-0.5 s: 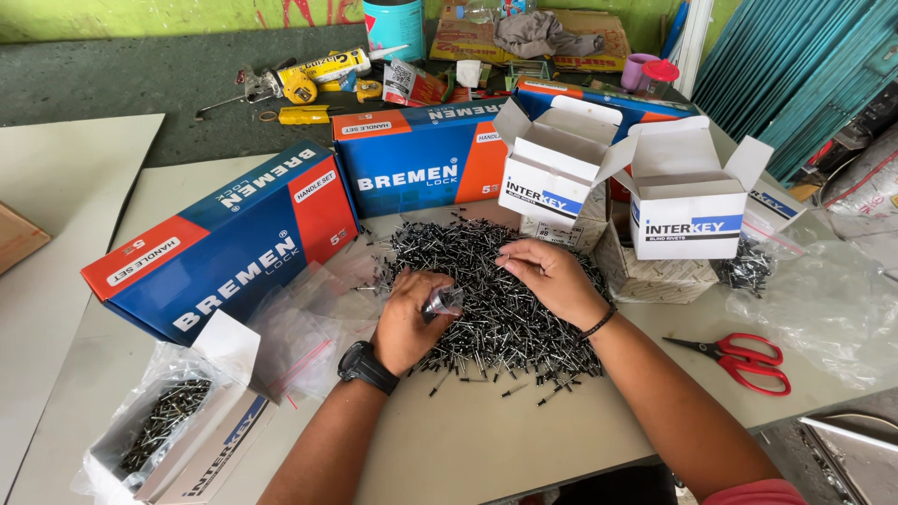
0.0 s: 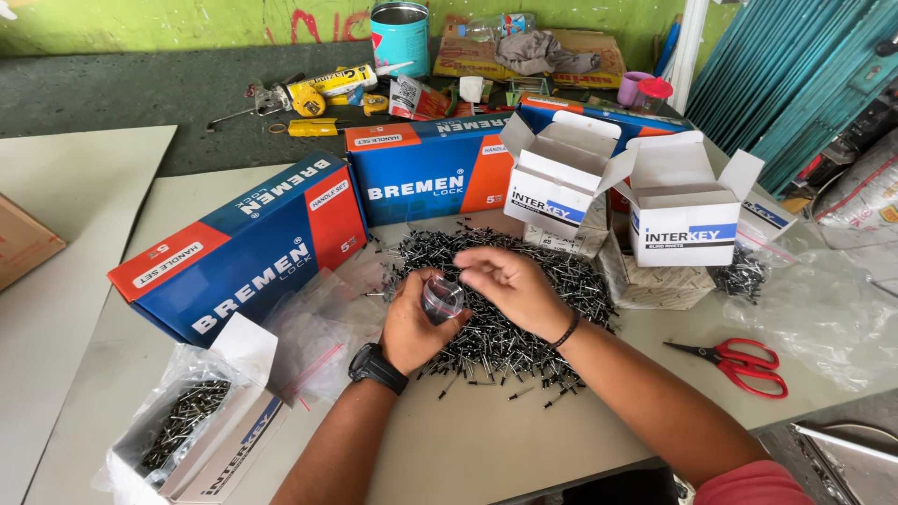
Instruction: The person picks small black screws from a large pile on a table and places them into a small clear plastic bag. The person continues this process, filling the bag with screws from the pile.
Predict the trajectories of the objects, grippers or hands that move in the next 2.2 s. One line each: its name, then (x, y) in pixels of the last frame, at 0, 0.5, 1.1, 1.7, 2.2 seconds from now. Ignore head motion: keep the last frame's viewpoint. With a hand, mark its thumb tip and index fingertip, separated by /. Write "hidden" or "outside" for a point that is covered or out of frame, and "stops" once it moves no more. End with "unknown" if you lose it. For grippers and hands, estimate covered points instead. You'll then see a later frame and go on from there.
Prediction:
right hand: (465, 273)/(453, 257) (503, 278)/(502, 282) (502, 267)/(495, 263) (494, 287)/(490, 276) (503, 279)/(499, 275)

